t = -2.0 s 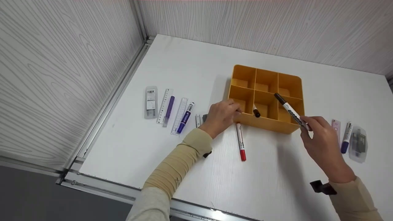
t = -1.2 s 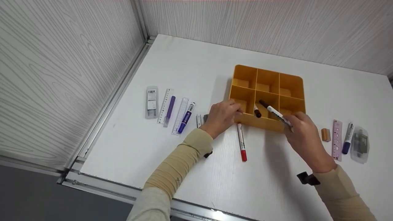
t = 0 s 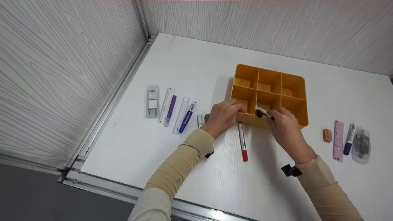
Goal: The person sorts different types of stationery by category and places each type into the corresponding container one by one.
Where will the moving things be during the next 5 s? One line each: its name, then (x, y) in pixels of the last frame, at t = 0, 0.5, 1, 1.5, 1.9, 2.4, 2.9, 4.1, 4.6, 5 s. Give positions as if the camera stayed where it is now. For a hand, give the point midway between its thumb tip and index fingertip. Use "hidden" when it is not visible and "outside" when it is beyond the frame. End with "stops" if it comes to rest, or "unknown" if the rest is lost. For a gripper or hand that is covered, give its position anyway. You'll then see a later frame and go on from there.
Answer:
small orange eraser: (327, 135) (327, 135) (327, 135) (327, 135) (327, 135) (327, 135) (327, 135) (327, 133) (327, 132) (327, 127)
right hand: (263, 115) (260, 112) (262, 112) (277, 116) (300, 118) (325, 124) (328, 133) (322, 135) (325, 133) (327, 127)

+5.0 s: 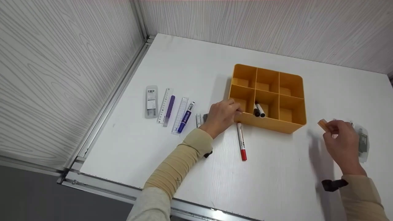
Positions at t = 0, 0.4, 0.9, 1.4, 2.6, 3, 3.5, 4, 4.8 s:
small orange eraser: (324, 125) (320, 120) (308, 115) (299, 114) hidden hidden hidden hidden (283, 117)
right hand: (325, 126) (317, 117) (303, 113) (293, 111) (278, 111) (276, 110) (276, 109) (284, 107) (328, 113)

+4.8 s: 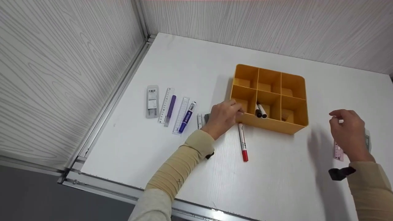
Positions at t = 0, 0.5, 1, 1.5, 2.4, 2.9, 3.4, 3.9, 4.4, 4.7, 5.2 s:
white marker with purple cap: hidden (352, 130) (352, 130) (348, 134) (345, 132) (345, 128) (340, 121) (333, 113) (321, 109) (307, 107) (286, 112)
right hand: (330, 114) (346, 128) (343, 139) (341, 141) (338, 142) (339, 136) (343, 129) (337, 122) (326, 117) (316, 116) (298, 116)

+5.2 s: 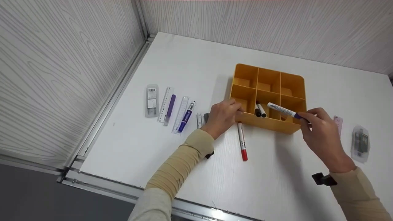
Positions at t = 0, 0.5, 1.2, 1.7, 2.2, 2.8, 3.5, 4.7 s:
white marker with purple cap: (286, 112) (273, 115) (267, 115) (265, 111) stops
pink ruler: (338, 125) (338, 125) (338, 125) (338, 125) (338, 125) (338, 125) (338, 125) (338, 133)
right hand: (297, 115) (278, 114) (266, 115) (265, 117) (266, 118) (285, 118) (326, 122) (332, 141)

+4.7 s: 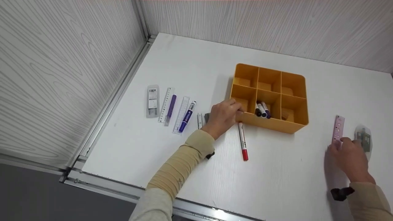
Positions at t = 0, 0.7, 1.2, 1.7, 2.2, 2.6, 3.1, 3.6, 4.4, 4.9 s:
pink ruler: (338, 133) (335, 131) (332, 130) (332, 125) (328, 116) (319, 106) (305, 100) (297, 98) (291, 94) (288, 92)
right hand: (334, 141) (333, 140) (334, 142) (333, 135) (329, 125) (321, 116) (307, 109) (301, 101) (289, 95) (284, 95)

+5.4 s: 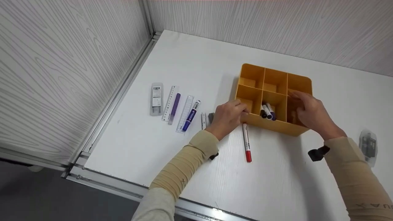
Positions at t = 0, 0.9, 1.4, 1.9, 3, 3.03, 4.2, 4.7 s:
white marker with red cap: (247, 143) (247, 143) (247, 143) (247, 143) (245, 141) (246, 142) (262, 137) (277, 125)
right hand: (293, 98) (304, 107) (294, 122) (272, 136) (244, 145) (244, 145) (265, 141) (278, 129)

